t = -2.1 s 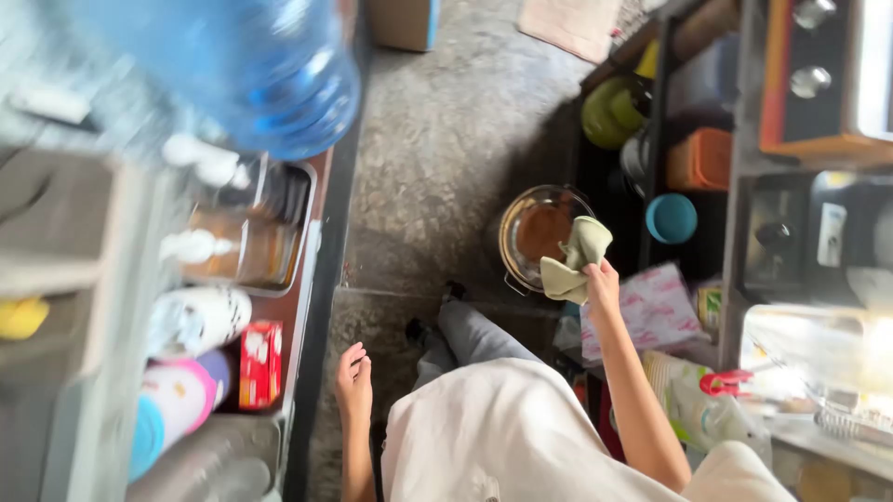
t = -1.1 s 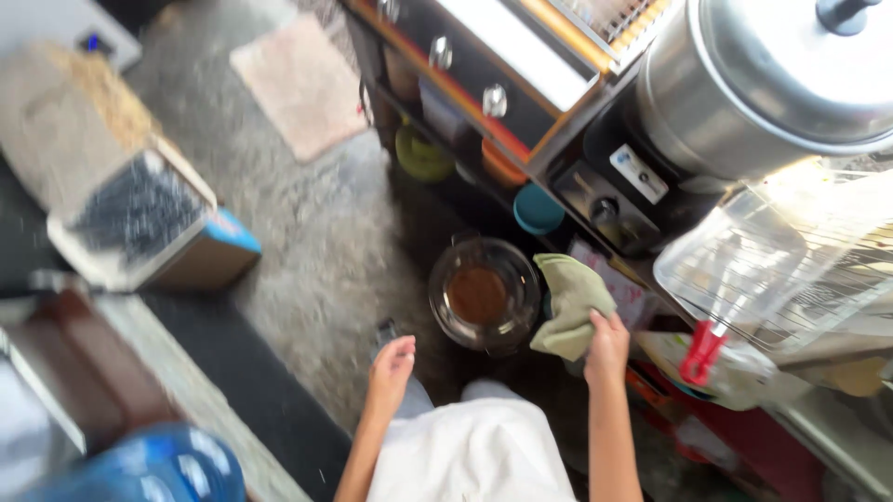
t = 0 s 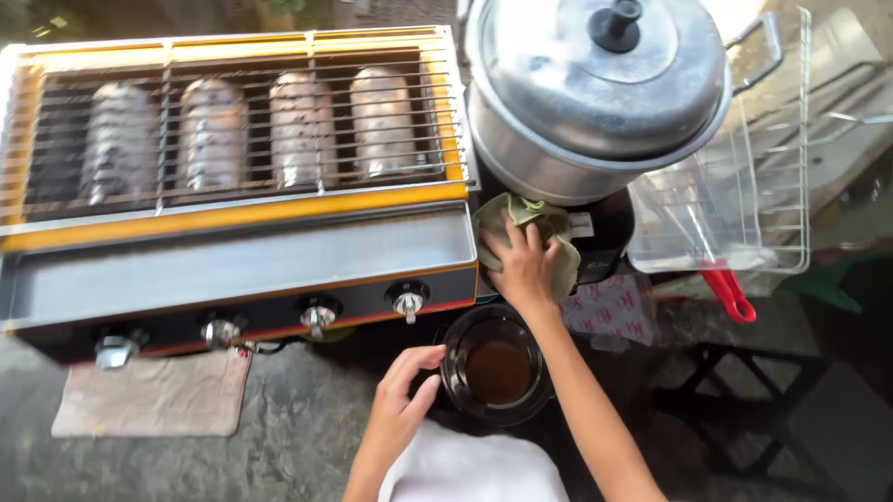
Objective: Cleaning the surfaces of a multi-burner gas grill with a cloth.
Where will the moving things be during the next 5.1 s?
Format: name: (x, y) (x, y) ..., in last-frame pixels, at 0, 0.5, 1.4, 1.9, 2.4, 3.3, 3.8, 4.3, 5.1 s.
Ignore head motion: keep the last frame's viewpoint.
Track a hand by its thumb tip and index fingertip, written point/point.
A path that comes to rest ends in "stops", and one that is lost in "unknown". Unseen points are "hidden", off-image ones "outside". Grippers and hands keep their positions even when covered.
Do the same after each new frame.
light green cloth: (530, 234) (541, 237) (541, 251) (540, 257) (596, 235) (620, 251) (586, 307) (630, 223) (551, 360)
left hand: (436, 381)/(442, 351) (500, 337)/(513, 317) (493, 332)/(510, 314) (486, 334)/(500, 317) (533, 307)/(540, 258) (521, 302)/(530, 250) stops
right hand: (495, 274)/(483, 235) (512, 262)/(494, 232) (557, 275)/(548, 239) (531, 279)/(513, 259) (584, 261)/(566, 234) (625, 230)/(622, 196) (608, 294)/(591, 261) (615, 236)/(619, 202) (567, 362)/(574, 334)

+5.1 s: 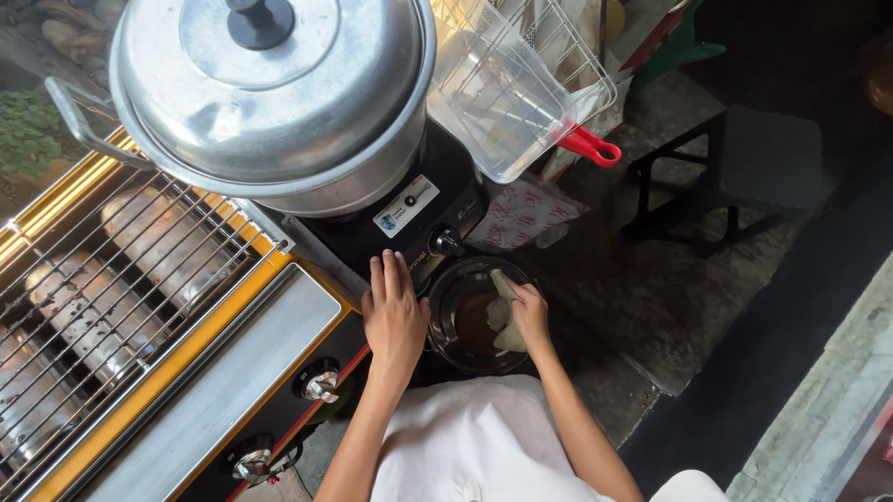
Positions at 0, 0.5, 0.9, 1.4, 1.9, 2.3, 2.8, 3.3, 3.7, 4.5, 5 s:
light green cloth: (504, 311) (506, 318) (504, 316) (506, 314) (493, 278) (483, 249) (450, 224) (450, 177) (464, 238) (522, 263) (417, 228)
left hand: (423, 299)/(395, 256) (423, 301)/(396, 257) (423, 303)/(392, 259) (450, 326)/(413, 276) (415, 316)/(384, 280) (430, 354)/(389, 309) (400, 378)/(363, 335) (413, 356)/(381, 314) (402, 362)/(372, 323) (383, 374)/(354, 339) (387, 369)/(359, 333)
right hand: (517, 302)/(506, 275) (520, 306)/(510, 283) (516, 303)/(508, 280) (519, 302)/(508, 280) (512, 273)/(501, 244) (498, 243)/(488, 217) (464, 229)/(443, 201) (441, 154)/(422, 128) (470, 225)/(439, 209) (513, 241)/(486, 230) (402, 254)/(414, 210)

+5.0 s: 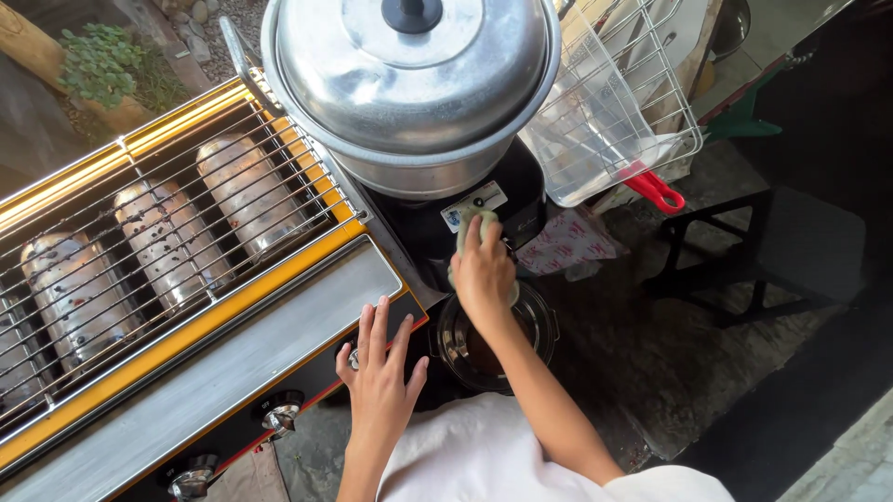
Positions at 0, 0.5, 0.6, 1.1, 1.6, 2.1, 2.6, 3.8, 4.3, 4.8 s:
light green cloth: (477, 234) (485, 319) (469, 287) (479, 337) (450, 287) (494, 332) (478, 317) (511, 205) (500, 233) (516, 312)
left hand: (424, 361)/(406, 320) (422, 361)/(405, 320) (423, 361)/(406, 320) (423, 359)/(408, 319) (422, 361)/(407, 318) (422, 362)/(409, 320) (423, 363)/(411, 320) (421, 363)/(405, 322) (425, 363)/(408, 323) (417, 379)/(406, 344)
right hand: (456, 256)/(479, 216) (503, 283)/(499, 265) (500, 254)/(493, 248) (484, 301)/(485, 288) (470, 262)/(469, 261) (504, 304)/(508, 282) (495, 297)/(498, 279) (493, 217)/(487, 192) (468, 277)/(450, 266) (523, 274)/(500, 251)

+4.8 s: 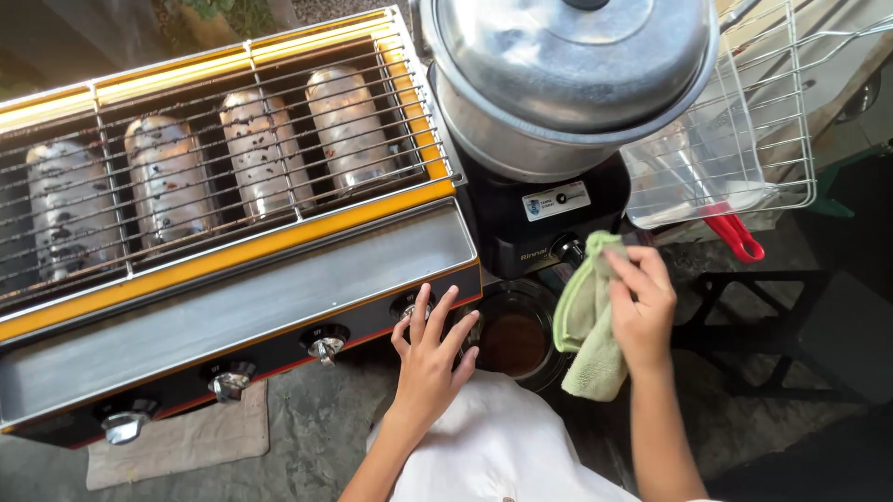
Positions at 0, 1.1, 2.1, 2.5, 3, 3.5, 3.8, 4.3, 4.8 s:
light green cloth: (592, 317) (449, 337) (436, 383) (366, 418) (264, 476) (315, 408) (333, 410) (328, 407) (321, 339)
left hand: (472, 352)/(473, 316) (465, 399)/(460, 371) (421, 410)/(420, 400) (340, 446)/(355, 444) outside (277, 431)/(238, 395) (273, 431)/(269, 425) (269, 444)/(282, 420) (243, 455)/(250, 424)
right hand: (609, 281)/(594, 253) (469, 333)/(448, 313) (448, 362)/(436, 318) (404, 392)/(384, 367) (318, 441)/(318, 429) (338, 392)/(320, 379) (380, 364)/(368, 361) (370, 416)/(356, 392) (306, 355)/(314, 339)

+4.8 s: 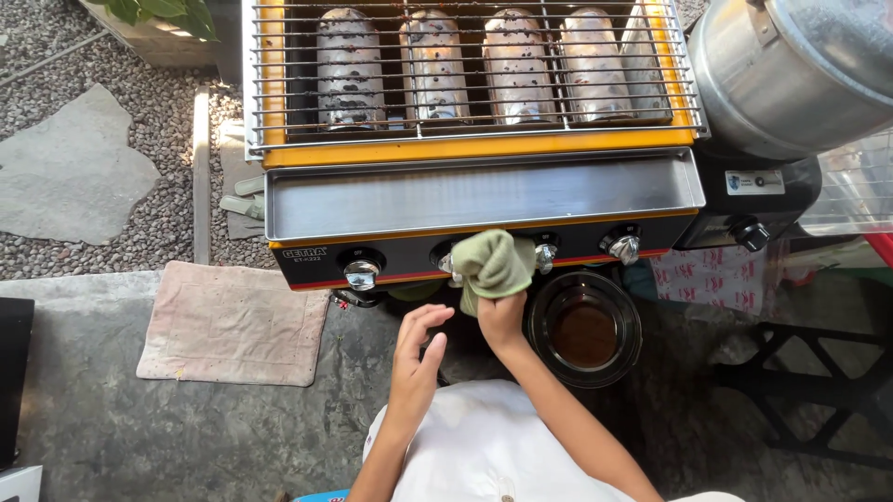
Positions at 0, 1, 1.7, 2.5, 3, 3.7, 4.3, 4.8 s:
light green cloth: (493, 265) (489, 277) (580, 245) (634, 257) (659, 237) (647, 257) (654, 246) (666, 285)
left hand: (443, 339)/(450, 315) (421, 340)/(428, 327) (452, 328)/(461, 318) (545, 296)/(549, 246) (552, 292)/(549, 235) (555, 277)/(549, 232) (556, 275)/(551, 231) (554, 270)/(548, 230)
right hand: (475, 276)/(485, 264) (482, 294)/(493, 271) (559, 262)/(581, 241) (615, 271)/(639, 254) (633, 255)/(664, 234) (631, 261)/(665, 252) (617, 260)/(642, 245) (653, 290)/(676, 273)

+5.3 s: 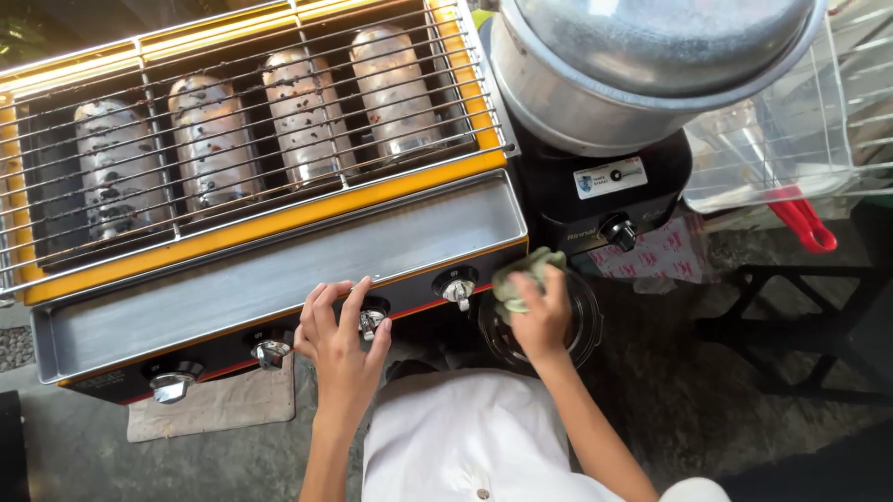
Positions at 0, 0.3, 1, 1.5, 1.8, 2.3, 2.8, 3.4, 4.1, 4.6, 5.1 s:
light green cloth: (525, 278) (585, 269) (325, 277) (448, 252) (426, 253) (182, 328) (252, 304) (394, 283) (107, 398) (217, 396) (175, 397)
left hand: (387, 325)/(366, 284) (382, 334)/(356, 293) (238, 420)/(200, 393) (213, 428)/(180, 400) (189, 440)/(154, 414) (167, 445)/(135, 415) (158, 446)/(129, 417) (162, 446)/(140, 415) (165, 437)/(145, 412) (262, 407)/(266, 384) (240, 414)/(251, 394)
right hand: (517, 288)/(515, 274) (594, 265)/(610, 240) (287, 292)/(263, 276) (458, 261)/(436, 224) (432, 253)/(410, 220) (203, 345)/(150, 328) (256, 314)/(215, 287) (398, 259)/(386, 226) (141, 416)/(94, 395) (242, 417)/(207, 411) (200, 417)/(171, 408)

